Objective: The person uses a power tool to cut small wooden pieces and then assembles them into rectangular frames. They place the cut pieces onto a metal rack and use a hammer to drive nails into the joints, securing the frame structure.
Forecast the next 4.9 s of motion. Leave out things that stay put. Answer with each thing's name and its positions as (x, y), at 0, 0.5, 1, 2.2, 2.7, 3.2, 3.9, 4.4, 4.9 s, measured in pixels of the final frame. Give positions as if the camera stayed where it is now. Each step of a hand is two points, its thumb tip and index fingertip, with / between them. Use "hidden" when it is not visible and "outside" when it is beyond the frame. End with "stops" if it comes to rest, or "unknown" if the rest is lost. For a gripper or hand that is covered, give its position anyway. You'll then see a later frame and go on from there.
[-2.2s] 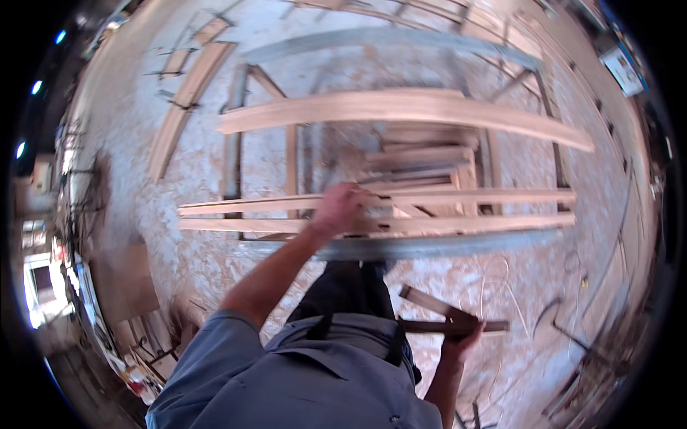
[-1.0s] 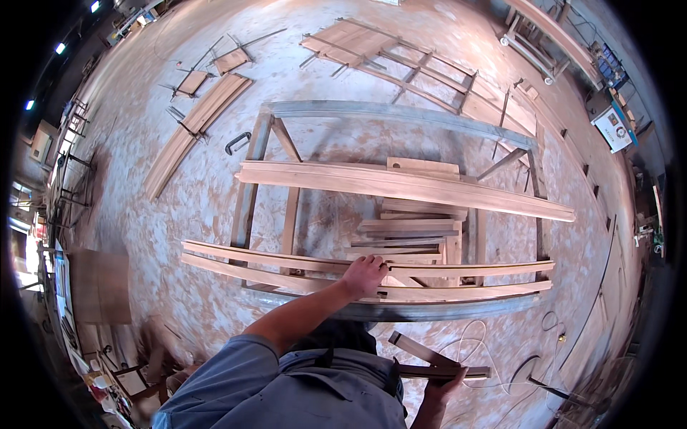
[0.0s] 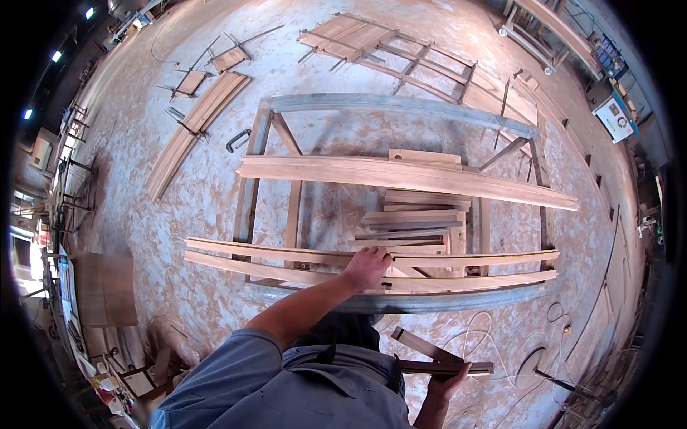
bunch of short wooden pieces: (439, 361) (435, 367) (438, 365) (414, 322) (311, 307) (276, 289) stops
long grooved wooden rail with mortises: (386, 260) (387, 259) (391, 259) (383, 260) (383, 260) (383, 260) (383, 260) (371, 256) (352, 396)
left hand: (382, 267)/(387, 259) (377, 269)/(380, 261) (379, 264)/(386, 258) (396, 355)/(404, 313) (282, 316)/(291, 294) (254, 297)/(260, 276) (331, 262)/(336, 235) (353, 264)/(352, 244) (306, 382)/(316, 372)
right hand: (473, 363)/(459, 359) (472, 366)/(458, 360) (477, 364)/(463, 357) (440, 322)/(421, 307) (418, 336)/(407, 330) (383, 347)/(373, 342) (382, 385)/(376, 376) (354, 422)/(349, 414) (341, 427)/(345, 417)

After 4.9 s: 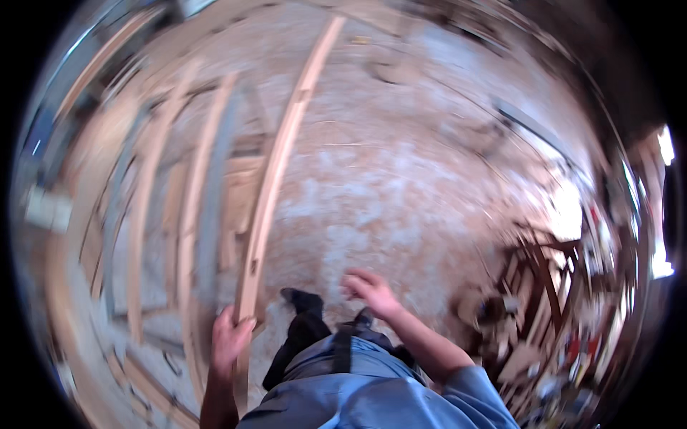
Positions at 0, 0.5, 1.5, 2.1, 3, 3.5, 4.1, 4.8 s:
long grooved wooden rail with mortises: (252, 273) (421, 270) (504, 310) (509, 328) (490, 348) (490, 335) (484, 333) (486, 354)
left hand: (251, 321)/(246, 310) (377, 309)/(374, 297) (493, 323)/(496, 307) (493, 336)/(507, 320) (461, 359)/(472, 339) (475, 350)/(476, 339) (478, 351)/(475, 342) (474, 364)/(474, 347)
right hand: (350, 279)/(346, 273) (438, 265)/(427, 253) (504, 346)/(499, 340) (514, 363)/(511, 357) (529, 333)/(519, 323) (537, 319)/(529, 311) (533, 311)/(522, 305) (530, 323)/(520, 320)

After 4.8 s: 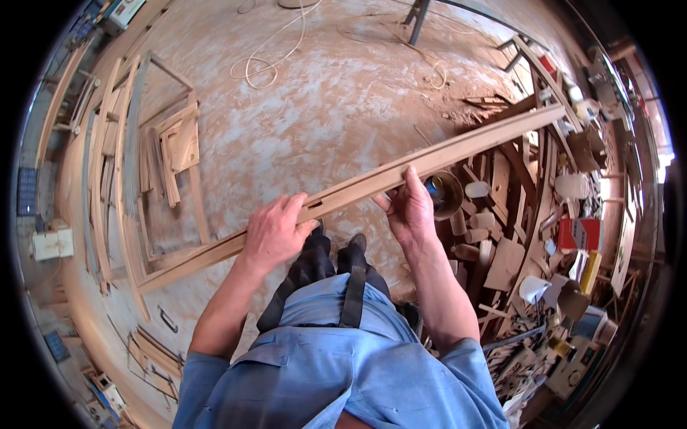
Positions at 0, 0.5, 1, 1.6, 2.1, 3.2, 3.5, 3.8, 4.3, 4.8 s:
long grooved wooden rail with mortises: (315, 205) (329, 226) (310, 190) (301, 195) (333, 237) (401, 290) (407, 292) (402, 293) (413, 285) (420, 273)
left hand: (313, 225)/(303, 198) (324, 218)/(337, 236) (303, 182)/(322, 208) (297, 209)/(298, 198) (333, 255)/(336, 234) (399, 308)/(397, 292) (405, 310)/(402, 296) (402, 311)/(398, 296) (412, 306)/(407, 290) (411, 298)/(408, 274)
right hand: (412, 167)/(395, 165) (454, 230)/(447, 228) (445, 280)/(439, 283) (461, 292)/(452, 294) (519, 326)/(515, 327) (538, 301)/(537, 298) (539, 299)/(535, 298) (541, 299)/(536, 296) (545, 307)/(538, 305) (549, 312)/(543, 310)

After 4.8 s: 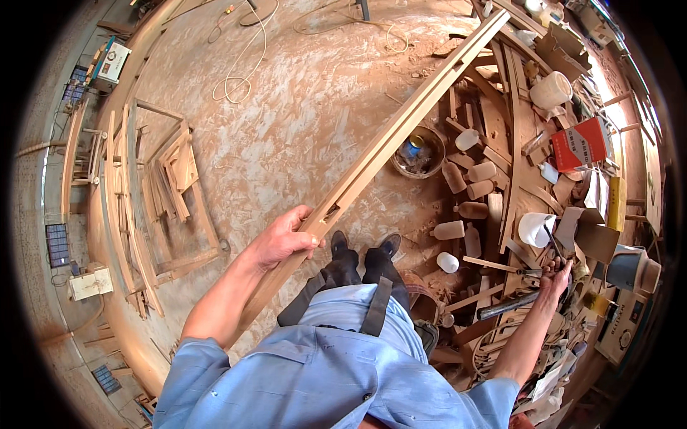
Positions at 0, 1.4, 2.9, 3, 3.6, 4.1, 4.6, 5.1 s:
long grooved wooden rail with mortises: (328, 214) (316, 223) (310, 219) (308, 219) stops
glue brush: (555, 247) (560, 257) (325, 252) (328, 251) (317, 252) (321, 250) (346, 246) (377, 235)
left hand: (314, 241)/(322, 219) (306, 248)/(310, 226) (302, 242)/(306, 220) (298, 240)/(305, 221) (292, 241)/(304, 223) (297, 240)/(299, 221) (291, 241)/(308, 229) (292, 244)/(303, 230)
right hand: (571, 259)/(563, 258) (574, 276)/(566, 274) (348, 265)/(351, 257) (350, 264)/(351, 257) (337, 264)/(339, 254) (348, 263)/(348, 258) (382, 259)/(375, 255) (416, 254)/(410, 251)

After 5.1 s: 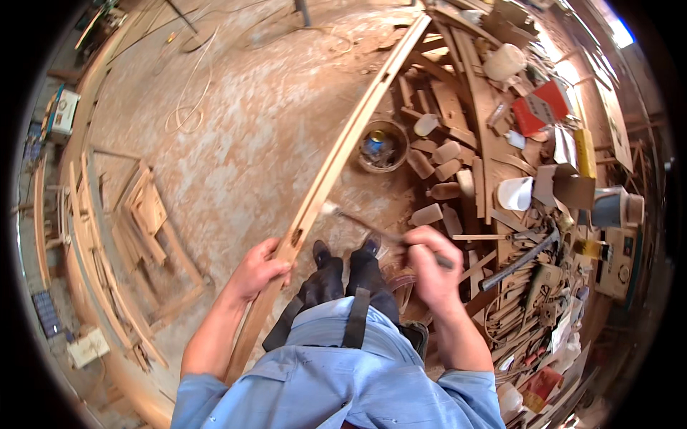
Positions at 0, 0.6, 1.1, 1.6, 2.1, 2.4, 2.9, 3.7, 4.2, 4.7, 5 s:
long grooved wooden rail with mortises: (294, 238) (288, 269) (298, 277) (297, 279) (292, 285) (288, 285) (282, 285) (282, 281) (275, 276) (223, 287) (196, 311)
glue brush: (384, 234) (531, 211) (528, 213) (529, 192) (488, 176) (482, 180) (465, 184) (469, 187) (541, 216) (537, 214) hidden
left hand: (288, 264)/(294, 246) (283, 290)/(279, 273) (292, 299)/(290, 281) (291, 299)/(291, 277) (289, 304)/(287, 282) (285, 303)/(282, 283) (275, 306)/(278, 286) (276, 299)/(276, 279) (275, 295)/(271, 276) (241, 301)/(228, 282) (218, 318)/(206, 304)
right hand: (419, 243)/(412, 242) (535, 211)/(532, 210) (543, 215)/(537, 217) (555, 203)/(547, 202) (495, 176)/(491, 177) (479, 183)/(480, 181) (477, 188)/(469, 182) (471, 193)/(469, 190) (555, 218)/(550, 221) (549, 219)/(536, 215) (481, 226)/(472, 227)

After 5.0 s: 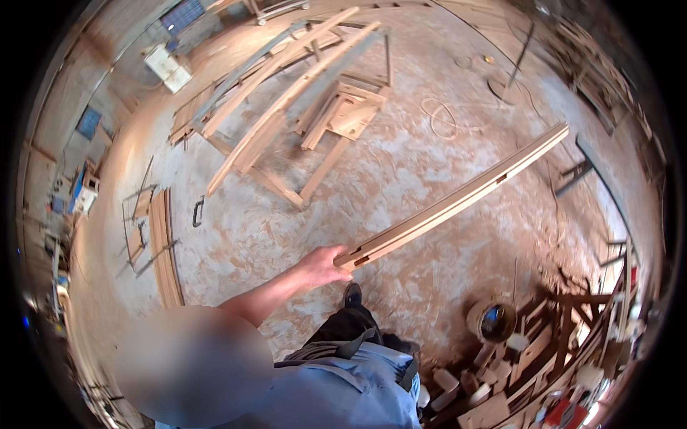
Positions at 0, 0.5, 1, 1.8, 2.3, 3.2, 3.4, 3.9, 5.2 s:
long grooved wooden rail with mortises: (357, 257) (272, 197) (258, 124) (283, 85) (286, 81) (284, 76) (284, 76) (284, 76) hidden
long wooden rail with mortises: (281, 102) (281, 102) (281, 102) (281, 102) (281, 102) (293, 88) (306, 104) (365, 159) (476, 310)
left hand: (347, 276)/(349, 253) (274, 217)/(270, 204) (258, 144)/(256, 137) (285, 97)/(279, 96) (288, 94)/(283, 91) (282, 103)/(273, 104) (280, 129)/(275, 125) (331, 183)/(329, 179) (462, 332)/(466, 320)
right hand: (478, 426)/(472, 420) (484, 323)/(478, 324) (449, 216)/(445, 224) (440, 199)/(436, 207) (438, 185)/(436, 193) (438, 200)/(435, 206) (439, 211)/(436, 217) (462, 322)/(455, 322) outside

